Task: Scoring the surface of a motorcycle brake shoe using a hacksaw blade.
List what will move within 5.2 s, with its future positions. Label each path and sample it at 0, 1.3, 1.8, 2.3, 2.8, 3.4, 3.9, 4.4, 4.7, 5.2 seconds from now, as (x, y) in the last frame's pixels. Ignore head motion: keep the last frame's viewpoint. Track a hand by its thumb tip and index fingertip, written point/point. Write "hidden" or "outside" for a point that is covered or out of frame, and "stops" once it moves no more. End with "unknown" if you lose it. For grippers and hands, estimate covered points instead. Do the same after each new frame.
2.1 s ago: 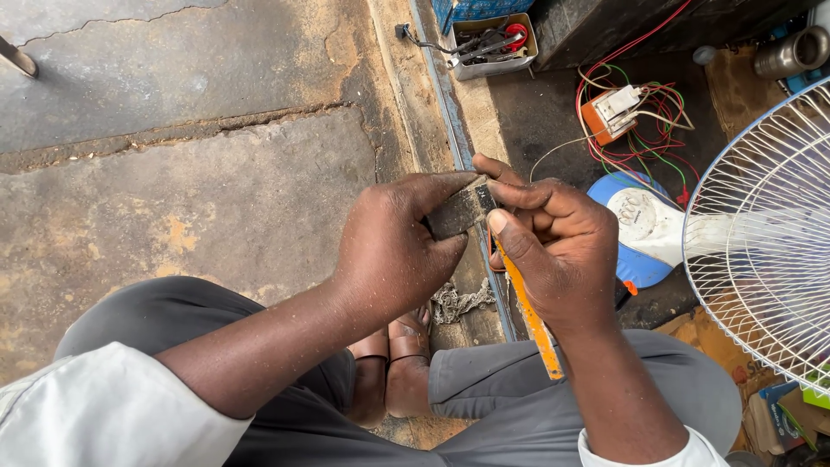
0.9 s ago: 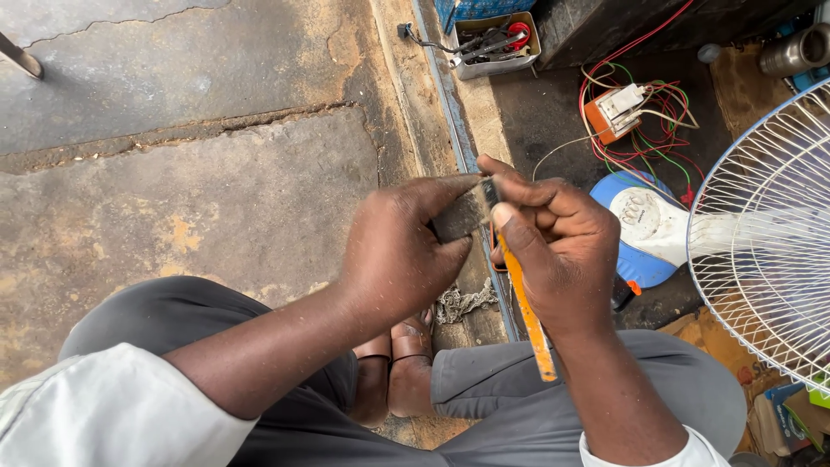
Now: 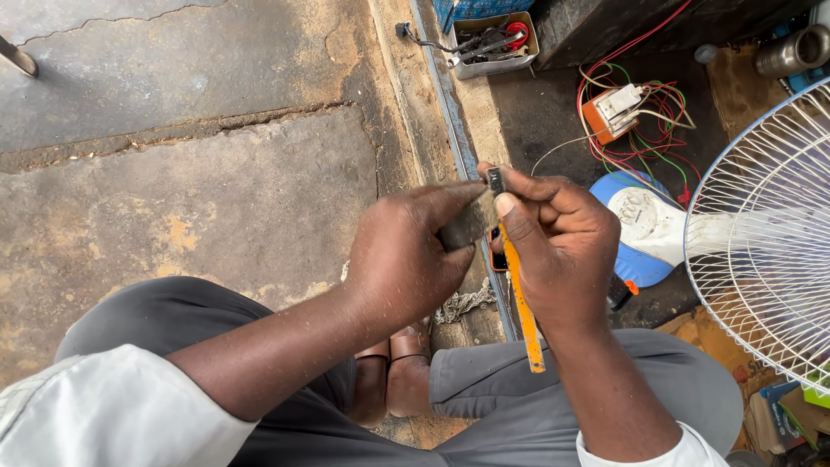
dark motorcycle brake shoe: (463, 226) (454, 212) (459, 216) (460, 214) (454, 211) (459, 215) (458, 212) (462, 218) stops

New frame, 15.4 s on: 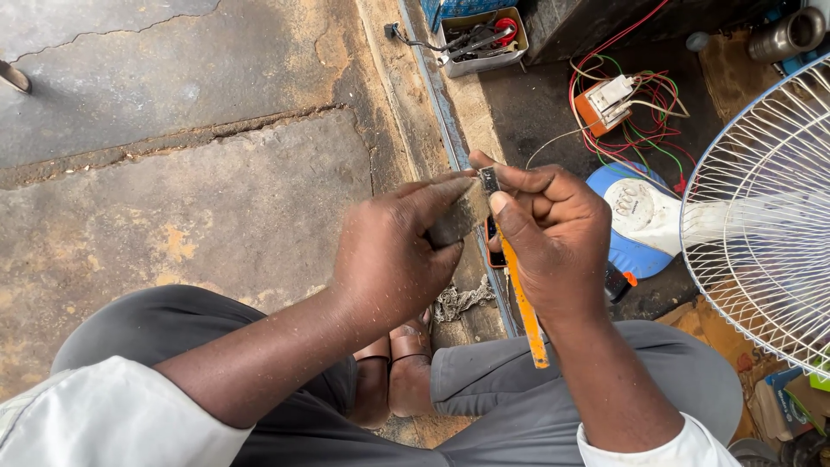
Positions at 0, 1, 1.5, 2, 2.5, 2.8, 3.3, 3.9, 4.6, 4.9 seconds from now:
dark motorcycle brake shoe: (453, 222) (448, 208) (450, 216) (449, 216) (450, 210) (449, 211) (444, 204) (445, 205) (449, 218) (447, 214)
left hand: (454, 244)/(470, 175) (450, 229)/(464, 167) (453, 241)/(466, 171) (451, 242)/(466, 172) (447, 236)/(464, 166) (448, 235)/(465, 166) (447, 232)/(455, 177) (446, 230)/(457, 180) (445, 240)/(469, 170) (447, 236)/(465, 170)

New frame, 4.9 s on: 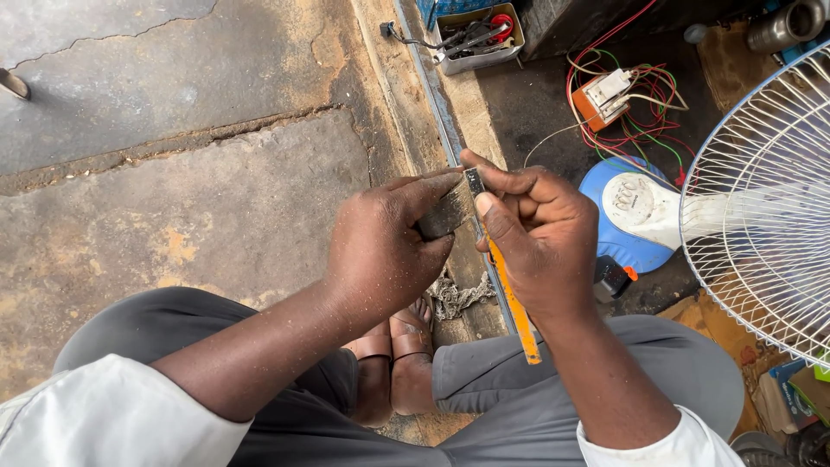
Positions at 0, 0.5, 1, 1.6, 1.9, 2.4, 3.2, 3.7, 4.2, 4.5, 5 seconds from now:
left hand: (443, 236)/(460, 169) (440, 229)/(454, 165) (436, 226)/(444, 173) (440, 228)/(449, 168) (440, 228)/(447, 174) (442, 242)/(458, 172) (445, 239)/(464, 175) (442, 232)/(456, 164) (443, 232)/(451, 177) (445, 233)/(458, 170) (445, 237)/(466, 172)

